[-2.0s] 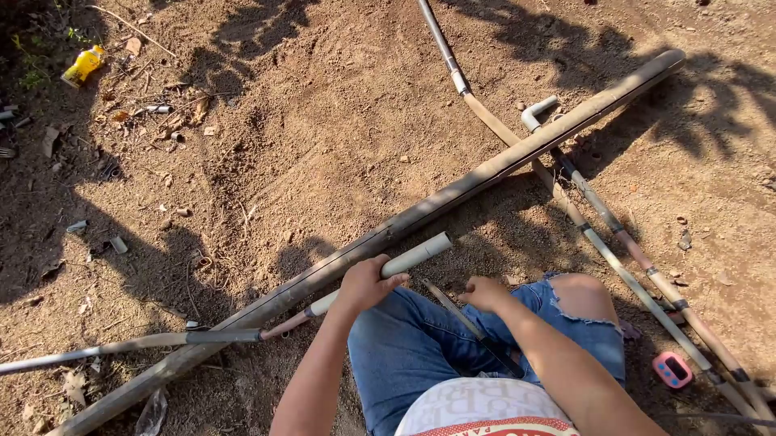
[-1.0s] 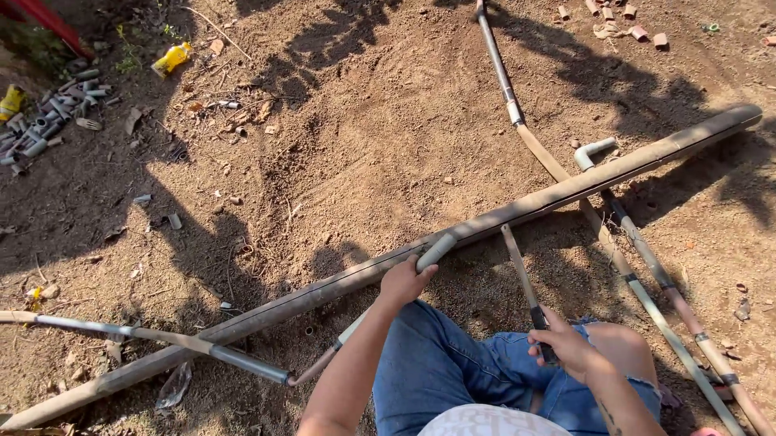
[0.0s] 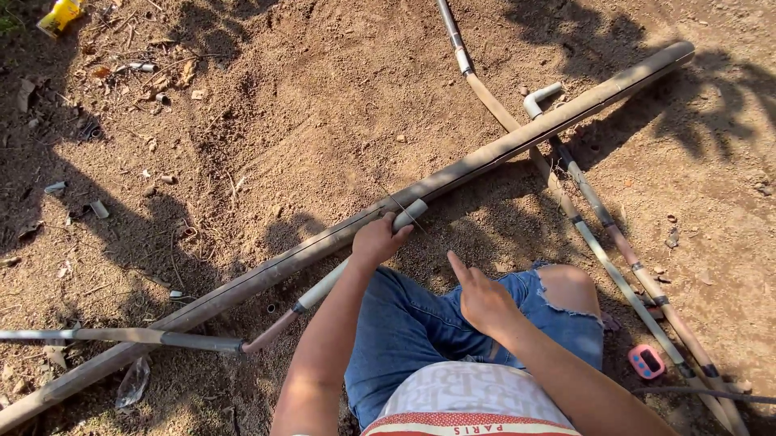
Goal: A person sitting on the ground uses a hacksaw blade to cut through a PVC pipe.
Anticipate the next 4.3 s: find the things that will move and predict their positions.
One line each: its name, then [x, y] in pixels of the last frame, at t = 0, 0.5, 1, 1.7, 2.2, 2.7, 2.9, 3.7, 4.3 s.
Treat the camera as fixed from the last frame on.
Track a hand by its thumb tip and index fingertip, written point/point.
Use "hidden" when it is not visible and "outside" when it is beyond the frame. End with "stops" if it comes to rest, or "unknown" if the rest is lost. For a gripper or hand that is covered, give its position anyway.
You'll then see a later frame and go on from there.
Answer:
pale PVC pipe with attached hose: [330, 281] [326, 278] [317, 273] [306, 276] [307, 280] [306, 286] [311, 291] [322, 301] [322, 289]
hacksaw blade with black handle: [428, 236] [426, 233] [427, 228] [426, 231] [426, 231] [424, 232] [418, 232] [410, 240] [417, 242]
left hand: [407, 224]/[393, 223] [402, 229]/[389, 225] [401, 222]/[381, 214] [403, 223]/[381, 218] [402, 223]/[381, 214] [402, 225]/[382, 219] [401, 237]/[379, 230] [388, 242]/[375, 239] [383, 240]/[376, 237]
right hand: [467, 285]/[451, 254] [463, 281]/[455, 256] [470, 284]/[446, 250] [465, 298]/[440, 257] [467, 294]/[443, 255] [465, 293]/[445, 256] [461, 291]/[436, 254] [471, 301]/[448, 269] [481, 308]/[457, 273]

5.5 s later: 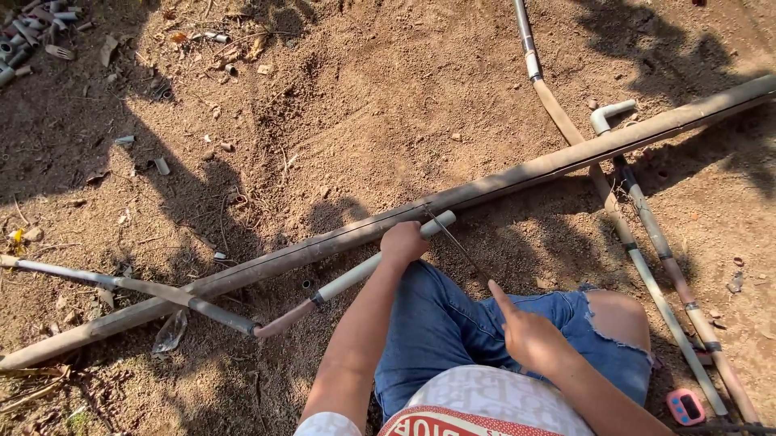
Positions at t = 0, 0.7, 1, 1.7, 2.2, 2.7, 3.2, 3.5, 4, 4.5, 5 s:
pale PVC pipe with attached hose: [358, 274] [359, 269] [353, 270] [341, 267] [344, 270] [346, 267] [349, 272] [356, 271] stops
hacksaw blade with black handle: [461, 247] [446, 224] [454, 238] [443, 236] [447, 240] [448, 241] [445, 237] [443, 227] [444, 231] stops
left hand: [421, 244]/[417, 236] [422, 240]/[422, 233] [414, 237]/[413, 231] [407, 235]/[403, 230] [409, 232]/[404, 226] [411, 232]/[407, 225] [413, 230]/[406, 226] [424, 235]/[417, 232] [427, 242]/[419, 237] stops
right hand: [510, 321]/[495, 282] [492, 296]/[479, 260] [501, 315]/[488, 275] [489, 311]/[476, 271] [495, 318]/[482, 276] [490, 316]/[478, 272] [489, 313]/[478, 271] [483, 299]/[471, 259] [479, 306]/[471, 263] [477, 304]/[471, 264] [484, 317]/[480, 264]

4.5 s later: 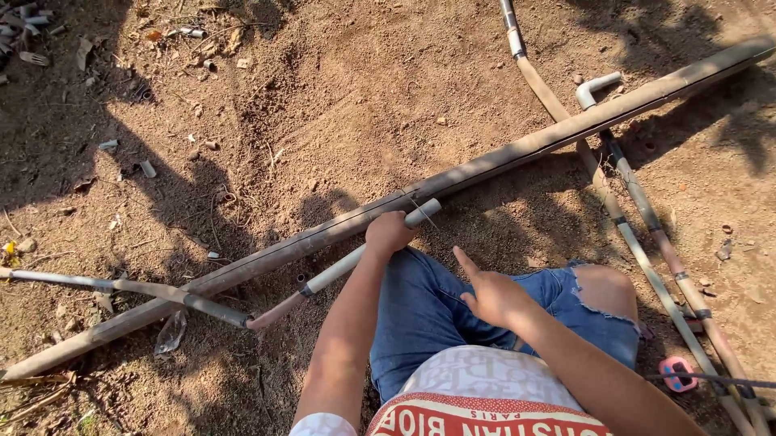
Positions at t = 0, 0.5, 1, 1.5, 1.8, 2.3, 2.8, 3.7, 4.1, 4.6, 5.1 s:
pale PVC pipe with attached hose: [342, 266] [348, 266] [360, 261] [360, 265] [353, 272] [351, 269] [353, 271] [352, 265] [348, 263] [350, 261] [343, 263]
left hand: [412, 230]/[405, 226] [414, 231]/[408, 228] [427, 235]/[421, 234] [428, 238]/[420, 236] [417, 236]/[409, 226] [413, 231]/[405, 222] [416, 232]/[409, 226] [410, 229]/[404, 221] [406, 226]/[401, 220] [407, 224]/[402, 219] [406, 226]/[397, 222]
right hand: [468, 291]/[462, 251] [476, 303]/[470, 251] [480, 311]/[475, 256] [477, 312]/[474, 256] [474, 315]/[467, 268] [474, 313]/[469, 265] [471, 300]/[464, 256] [479, 303]/[473, 258] [482, 307]/[475, 263] [478, 302]/[471, 257] [464, 293]/[457, 251]

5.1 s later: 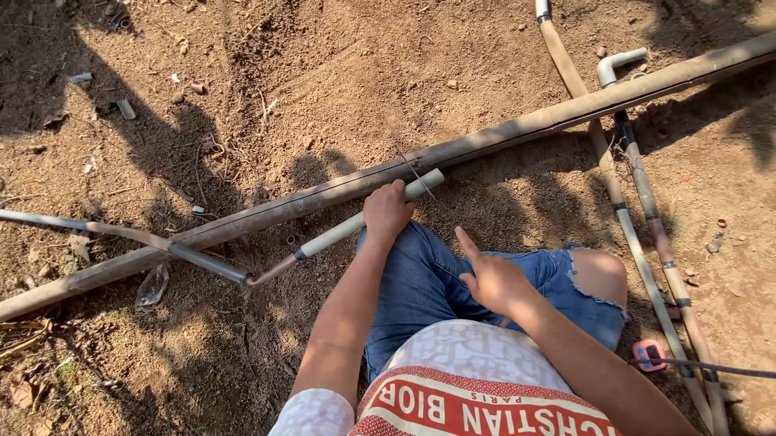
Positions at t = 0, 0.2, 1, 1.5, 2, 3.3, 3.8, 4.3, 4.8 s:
pale PVC pipe with attached hose: [339, 231] [332, 230] [336, 240] [342, 238] [340, 239] [358, 228] [334, 226] stops
hacksaw blade with black handle: [428, 191] [422, 191] [424, 190] [438, 197] [439, 196] [453, 198] [430, 188] [428, 190] [429, 198]
left hand: [408, 198]/[399, 192] [398, 193]/[388, 189] [401, 199]/[393, 195] [407, 198]/[398, 197] [410, 198]/[399, 198] [431, 212]/[425, 208] [405, 201]/[399, 196] [396, 200]/[393, 193] [391, 196]/[390, 191]
right hand: [465, 272]/[462, 229] [473, 266]/[455, 233] [483, 272]/[464, 236] [482, 281]/[479, 240] [477, 289]/[484, 236] [477, 284]/[480, 239] [460, 269]/[461, 228] [466, 269]/[463, 231] [469, 282]/[460, 240]

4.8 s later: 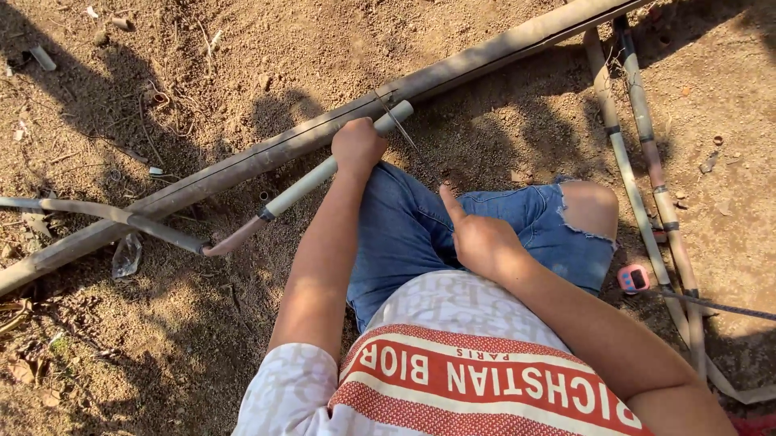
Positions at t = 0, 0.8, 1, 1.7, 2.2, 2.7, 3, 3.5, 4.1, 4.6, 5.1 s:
pale PVC pipe with attached hose: [308, 183] [309, 184] [306, 183] [300, 173] [299, 170] [304, 183] stops
hacksaw blade with black handle: [411, 143] [408, 149] [414, 152] [420, 141] [421, 133] [408, 138] [416, 154] [416, 152] [413, 153] [417, 154] [412, 159]
right hand: [458, 230]/[447, 187] [458, 239]/[435, 196] [477, 244]/[455, 199] [457, 218]/[443, 176] [460, 208]/[442, 166] [463, 215]/[443, 176] [467, 246]/[456, 199] [465, 242]/[459, 198] [461, 241]/[451, 191] [465, 242]/[456, 196] [459, 253]/[449, 202]

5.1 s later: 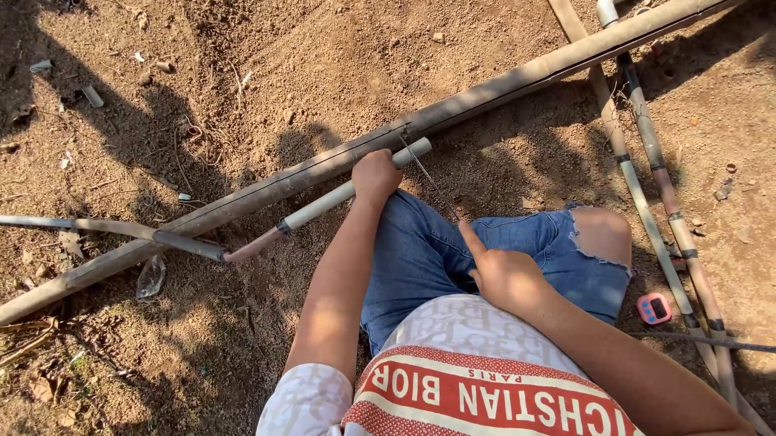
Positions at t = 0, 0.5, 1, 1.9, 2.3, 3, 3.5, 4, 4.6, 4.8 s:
hacksaw blade with black handle: [430, 179] [428, 169] [437, 148] [422, 141] [418, 144] [414, 137] [437, 120] [428, 125] [422, 149] [418, 152]
left hand: [391, 171]/[387, 165] [391, 169]/[388, 164] [391, 165]/[388, 161] [391, 159]/[384, 154] [396, 156]/[385, 153] [415, 159]/[396, 153] [414, 157]/[394, 155] [414, 157]/[393, 155] [406, 160]/[392, 158] [400, 161]/[388, 159]
right hand: [476, 271]/[466, 221] [473, 252]/[466, 210] [488, 215]/[479, 180] [473, 213]/[465, 183] [472, 217]/[462, 186] [466, 214]/[455, 179] [476, 214]/[474, 177] [468, 213]/[462, 177] [471, 225]/[456, 192] [469, 232]/[452, 197]

